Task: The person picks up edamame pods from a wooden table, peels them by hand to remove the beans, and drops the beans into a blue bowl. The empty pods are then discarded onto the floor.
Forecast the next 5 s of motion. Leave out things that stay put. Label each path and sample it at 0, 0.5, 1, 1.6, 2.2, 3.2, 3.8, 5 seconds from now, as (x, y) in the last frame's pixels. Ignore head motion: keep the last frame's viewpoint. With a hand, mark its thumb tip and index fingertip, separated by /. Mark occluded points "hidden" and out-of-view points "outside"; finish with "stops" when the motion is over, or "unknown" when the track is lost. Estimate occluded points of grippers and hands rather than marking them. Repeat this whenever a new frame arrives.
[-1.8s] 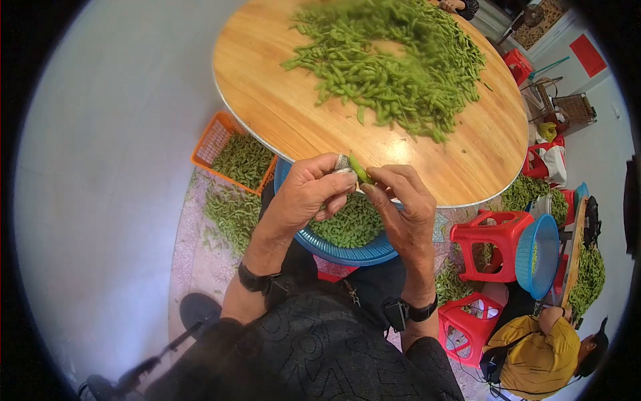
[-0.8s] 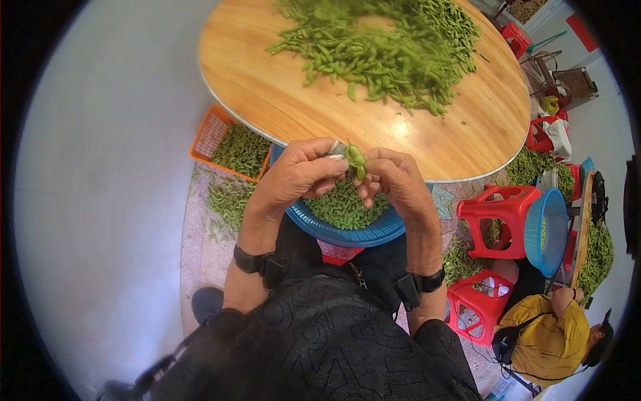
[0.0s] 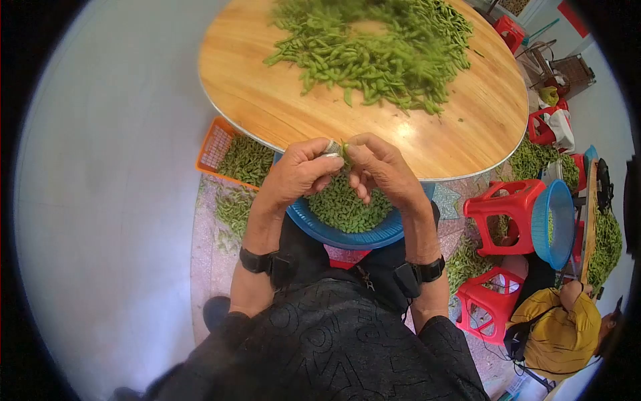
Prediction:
green edamame pod: (345, 154) (345, 140) (346, 136) (345, 133) hidden hidden hidden hidden
green edamame pod: hidden hidden hidden hidden hidden hidden (343, 103) (348, 122)
left hand: (339, 160)/(338, 168) (338, 151)/(333, 152) (340, 140)/(342, 147) (336, 135)/(337, 138) (222, 155)/(223, 158) (246, 147)/(250, 154) (323, 123)/(327, 127) (344, 127)/(343, 133)
right hand: (352, 147)/(346, 152) (351, 137)/(347, 146) (353, 138)/(350, 151) (355, 133)/(353, 147) (373, 186)/(366, 178) (348, 74)/(348, 72) (348, 118)/(347, 111) (356, 134)/(351, 115)

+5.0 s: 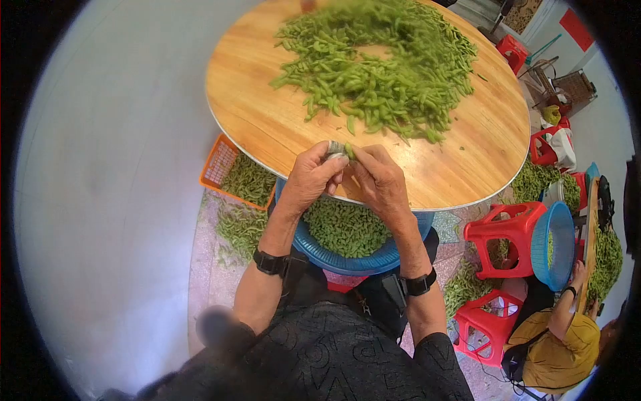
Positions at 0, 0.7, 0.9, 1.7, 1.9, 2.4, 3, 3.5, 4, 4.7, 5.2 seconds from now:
right hand: (357, 165)/(353, 145) (357, 166)/(354, 147) (357, 165)/(354, 149) (356, 168)/(352, 151) (358, 169)/(352, 155) (358, 166)/(355, 158) (360, 165)/(357, 159) (358, 168)/(355, 159) (358, 169)/(358, 158) (358, 170)/(360, 158) (359, 171)/(363, 156)

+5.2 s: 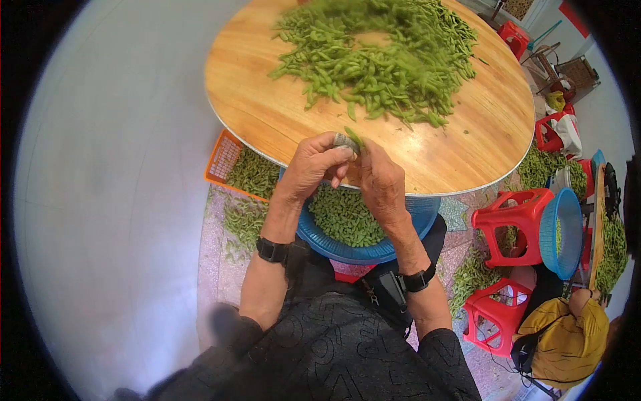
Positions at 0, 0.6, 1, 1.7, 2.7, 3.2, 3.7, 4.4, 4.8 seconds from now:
right hand: (361, 156)/(364, 141) (360, 154)/(361, 140) (358, 156)/(360, 143) (365, 148)/(358, 149) (364, 143)/(359, 143) (368, 138)/(356, 143) (372, 134)/(361, 144) (370, 140)/(361, 136) (377, 135)/(365, 136)

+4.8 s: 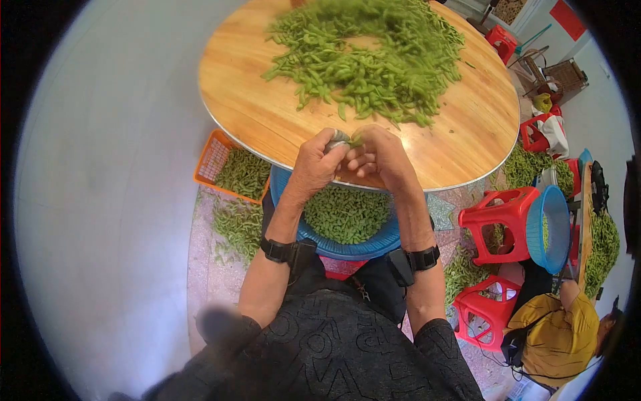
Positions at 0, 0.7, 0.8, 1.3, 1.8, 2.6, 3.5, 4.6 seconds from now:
green edamame pod: (355, 141) (352, 138) (351, 138) (349, 139) (245, 159) hidden hidden hidden
left hand: (345, 146)/(344, 149) (344, 144)/(344, 148) (344, 142)/(343, 147) (341, 142)/(340, 146) (242, 167)/(245, 166) (239, 144)/(243, 142) (342, 136)/(348, 138) (346, 142)/(351, 143)
right hand: (367, 133)/(355, 134) (361, 134)/(351, 146) (359, 135)/(351, 147) (352, 142)/(346, 152) (364, 184)/(346, 174) (393, 79)/(395, 77) (362, 133)/(357, 129) (360, 138)/(356, 134)

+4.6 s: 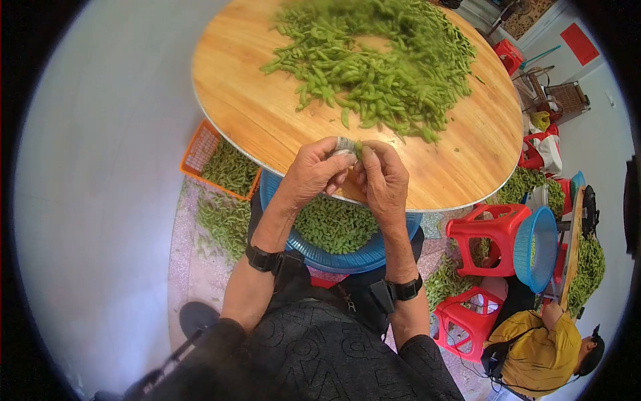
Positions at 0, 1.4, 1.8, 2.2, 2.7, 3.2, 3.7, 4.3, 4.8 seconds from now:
left hand: (350, 157)/(355, 157) (357, 166)/(350, 172) (354, 160)/(352, 166) (354, 159)/(353, 163) (353, 158)/(350, 164) (354, 158)/(351, 165) (352, 153)/(349, 160) (349, 150)/(348, 154) (356, 160)/(356, 162)
right hand: (365, 152)/(361, 147) (372, 162)/(369, 163) (371, 154)/(358, 149) (365, 156)/(360, 145) (364, 158)/(358, 145) (365, 157)/(359, 144) (373, 171)/(368, 174) (359, 167)/(359, 154) (368, 168)/(362, 164)

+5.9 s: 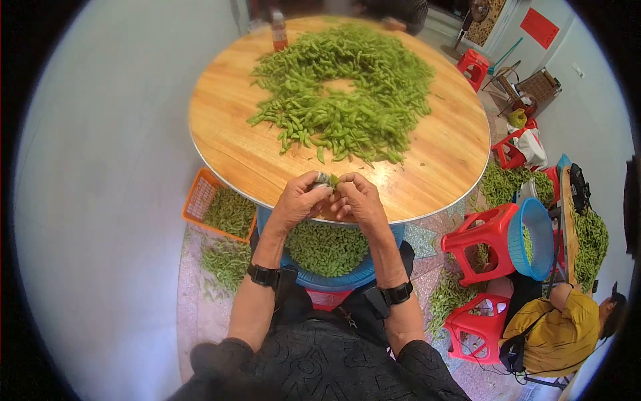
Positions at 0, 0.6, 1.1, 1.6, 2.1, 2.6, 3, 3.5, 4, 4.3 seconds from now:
green edamame pod: (334, 181) (334, 183) (310, 178) hidden hidden hidden hidden hidden hidden hidden
green edamame pod: hidden hidden hidden hidden hidden (386, 125) (339, 174) stops
left hand: (327, 189)/(330, 189) (328, 191)/(331, 191) (312, 188)/(313, 189) (210, 210)/(212, 208) (206, 187)/(209, 185) (282, 167)/(287, 167) (328, 181)/(332, 182) (331, 183)/(333, 186) stops
right hand: (340, 183)/(335, 184) (341, 181)/(338, 185) (343, 188)/(337, 191) (344, 231)/(346, 231) (385, 161)/(381, 164) (384, 124)/(389, 124) (341, 179)/(343, 172) (341, 191)/(340, 178) stops

